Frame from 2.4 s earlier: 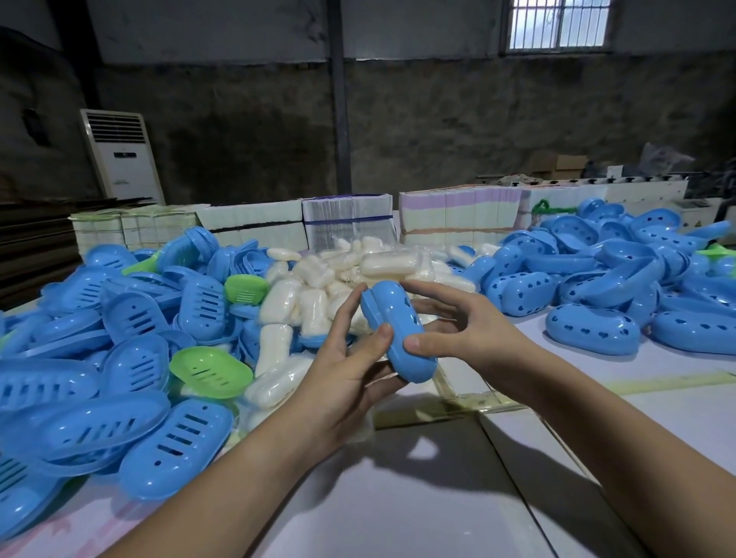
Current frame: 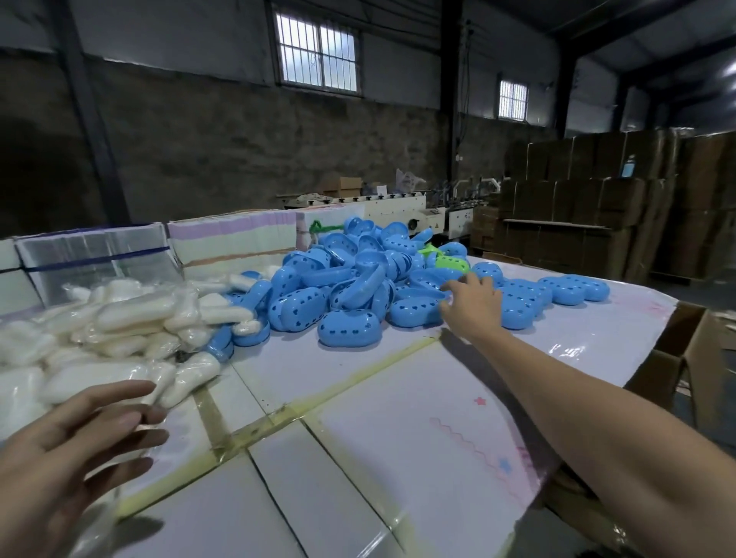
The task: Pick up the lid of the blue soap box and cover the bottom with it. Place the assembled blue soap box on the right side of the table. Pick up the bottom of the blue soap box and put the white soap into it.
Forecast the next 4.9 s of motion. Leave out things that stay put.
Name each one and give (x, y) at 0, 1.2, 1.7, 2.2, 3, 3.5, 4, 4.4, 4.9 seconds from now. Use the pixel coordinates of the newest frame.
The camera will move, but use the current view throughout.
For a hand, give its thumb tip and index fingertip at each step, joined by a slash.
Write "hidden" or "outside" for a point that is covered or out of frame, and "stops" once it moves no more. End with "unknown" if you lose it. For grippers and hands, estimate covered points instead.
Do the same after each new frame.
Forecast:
wrapped white soap bar: hidden (88, 387) (88, 387) (88, 387) (92, 381) (84, 371) (61, 371) stops
blue perforated soap box lid: (350, 328) (350, 328) (350, 328) (350, 328) (350, 328) (350, 328) (350, 328) (350, 328) (331, 329)
left hand: (137, 452)/(153, 394) outside outside outside outside (45, 383)/(77, 382) (30, 382)/(83, 368) (11, 378)/(71, 364) outside/(81, 362)
right hand: (442, 299)/(443, 286) (152, 417)/(130, 416) (156, 421)/(126, 427) (166, 413)/(139, 416) (86, 394)/(95, 354) (81, 380)/(65, 360) (82, 339)/(57, 342) (215, 321)/(210, 301) (315, 342)/(316, 322)

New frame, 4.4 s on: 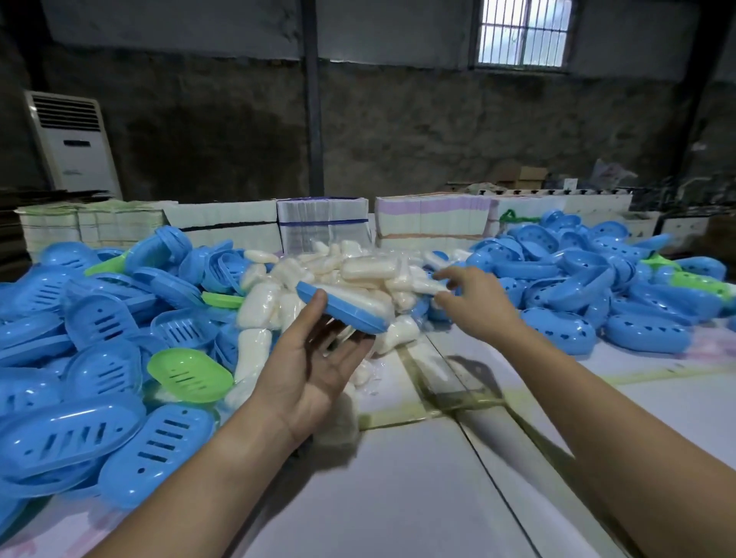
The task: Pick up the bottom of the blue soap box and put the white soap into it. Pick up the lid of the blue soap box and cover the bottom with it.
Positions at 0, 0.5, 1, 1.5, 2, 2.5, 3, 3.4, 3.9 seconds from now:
blue slotted soap box bottom: (342, 311) (339, 312) (344, 322) (363, 327) (375, 322) (376, 327) (375, 320) (379, 325) (380, 327)
wrapped white soap bar: (352, 299) (347, 302) (352, 313) (366, 315) hidden hidden hidden hidden hidden
blue perforated soap box lid: (559, 331) (536, 326) (481, 290) (417, 331) (416, 337) (408, 344) (406, 341) (413, 341) (412, 344)
left hand: (330, 298)/(350, 298) (321, 289)/(351, 298) (324, 296)/(358, 307) (356, 311)/(378, 313) (388, 329)/(391, 307) (393, 335)/(395, 304) (389, 331)/(390, 298) (391, 336)/(395, 303) (389, 334)/(395, 305)
right hand: (437, 290)/(431, 272) (515, 336)/(516, 315) (453, 300)/(469, 269) (392, 310)/(392, 285) (394, 321)/(384, 286) (396, 328)/(385, 294) (386, 327)/(383, 293) (391, 321)/(384, 293) (399, 325)/(384, 294)

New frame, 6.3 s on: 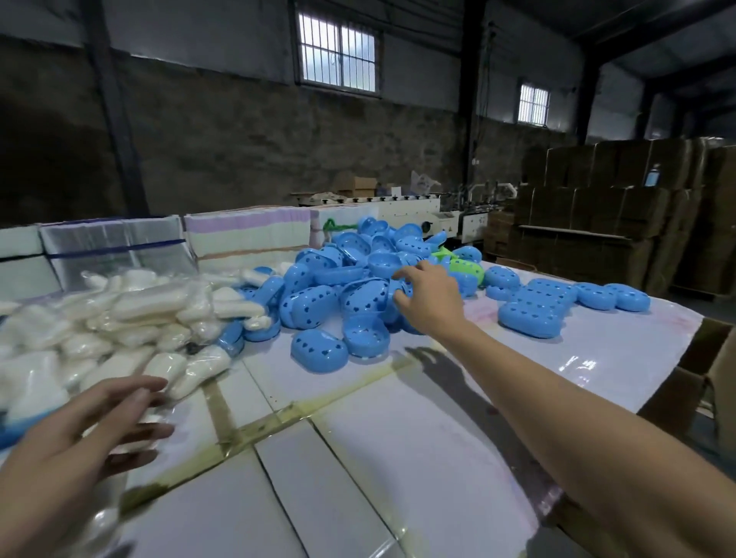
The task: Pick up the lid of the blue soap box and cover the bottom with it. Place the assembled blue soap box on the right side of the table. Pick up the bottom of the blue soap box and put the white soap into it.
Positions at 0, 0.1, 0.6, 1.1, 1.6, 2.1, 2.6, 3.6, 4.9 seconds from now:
blue slotted soap box bottom: outside outside outside outside outside outside outside outside (12, 404)
wrapped white soap bar: hidden hidden hidden hidden (131, 387) (131, 387) (131, 387) (159, 391) (74, 374)
left hand: (133, 394)/(158, 383) (152, 393)/(168, 391) (62, 416)/(88, 398) outside outside outside outside/(49, 345) (30, 366)/(75, 358) (60, 374)/(83, 340)
right hand: (396, 289)/(395, 276) (335, 291)/(330, 278) (155, 400)/(114, 399) (137, 417)/(95, 407) (130, 423)/(97, 415) (223, 353)/(221, 335) (261, 351)/(273, 323) (187, 412)/(161, 365) (124, 324)/(116, 303)

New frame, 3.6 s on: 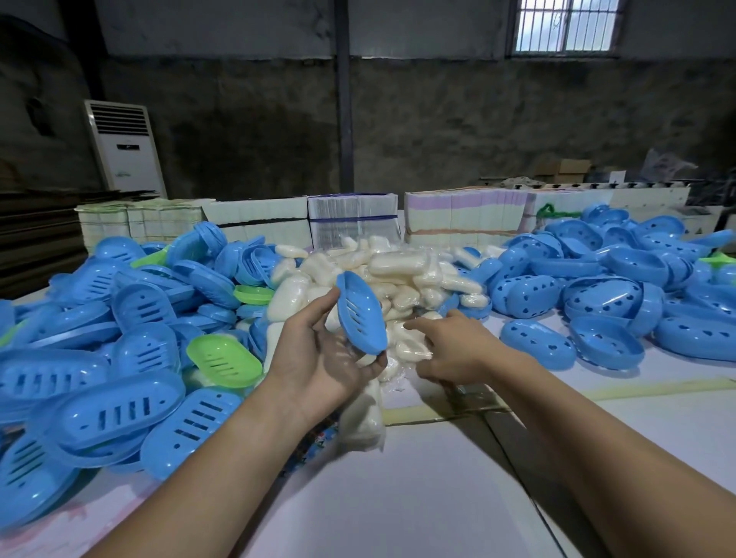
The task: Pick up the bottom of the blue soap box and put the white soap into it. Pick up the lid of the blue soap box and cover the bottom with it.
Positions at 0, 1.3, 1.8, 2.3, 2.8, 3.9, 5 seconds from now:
blue slotted soap box bottom: (361, 312) (380, 318) (370, 317) (368, 318) (392, 336) (375, 327) outside
wrapped white soap bar: (407, 339) (389, 308) (376, 308) (375, 310) (399, 329) hidden hidden
blue perforated soap box lid: (538, 344) (538, 344) (529, 335) (428, 301) (412, 308) (391, 323) outside
left hand: (351, 295)/(374, 296) (372, 305)/(376, 283) (361, 305)/(369, 288) (360, 304)/(358, 277) (386, 315)/(389, 289) (380, 317)/(370, 282) (383, 309)/(389, 279)
right hand: (419, 364)/(401, 318) (407, 277)/(398, 258) (506, 339)/(510, 325) (416, 293)/(423, 265) (400, 294)/(398, 269) (382, 312)/(384, 286) outside

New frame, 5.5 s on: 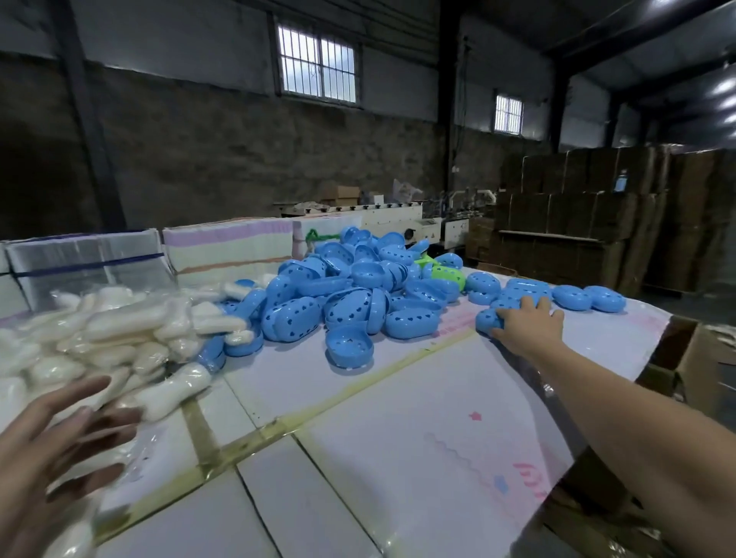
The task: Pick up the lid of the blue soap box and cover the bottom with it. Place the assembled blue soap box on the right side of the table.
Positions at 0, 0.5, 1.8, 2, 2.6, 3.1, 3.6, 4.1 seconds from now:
blue slotted soap box bottom: (497, 328) (512, 330) hidden hidden hidden hidden hidden hidden
blue perforated soap box lid: (497, 319) (512, 319) hidden hidden hidden hidden hidden hidden
wrapped white soap bar: (173, 391) (173, 391) (173, 391) (173, 391) (173, 391) (173, 391) (173, 391) (171, 414)
right hand: (490, 327)/(498, 319) (406, 297)/(410, 283) (79, 469)/(50, 454) (69, 474)/(48, 456) (120, 421)/(102, 402) (179, 408)/(180, 377) (201, 405)/(180, 384) (161, 431)/(151, 390)

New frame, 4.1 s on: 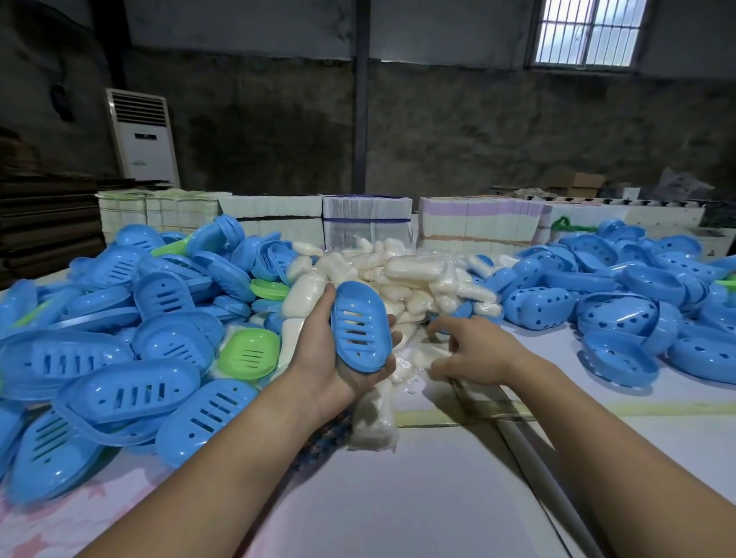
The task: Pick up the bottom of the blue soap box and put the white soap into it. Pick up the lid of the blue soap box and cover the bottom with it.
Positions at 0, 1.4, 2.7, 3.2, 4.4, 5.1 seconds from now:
blue slotted soap box bottom: (360, 326) (365, 342) (376, 343) (383, 357) (382, 344) (400, 326)
wrapped white soap bar: (431, 354) (368, 329) (374, 335) (382, 344) (383, 330) hidden
blue perforated soap box lid: (619, 359) (619, 359) (480, 315) (423, 359) (409, 340) (422, 328)
left hand: (334, 282)/(387, 314) (340, 294)/(396, 313) (350, 299)/(392, 310) (364, 309)/(419, 329) (364, 300)/(404, 312) (395, 302)/(405, 284)
right hand: (431, 365)/(424, 329) (378, 350)/(374, 332) (496, 290)/(490, 265) (433, 318)/(424, 317) (405, 333)/(404, 293) (419, 318)/(422, 283)

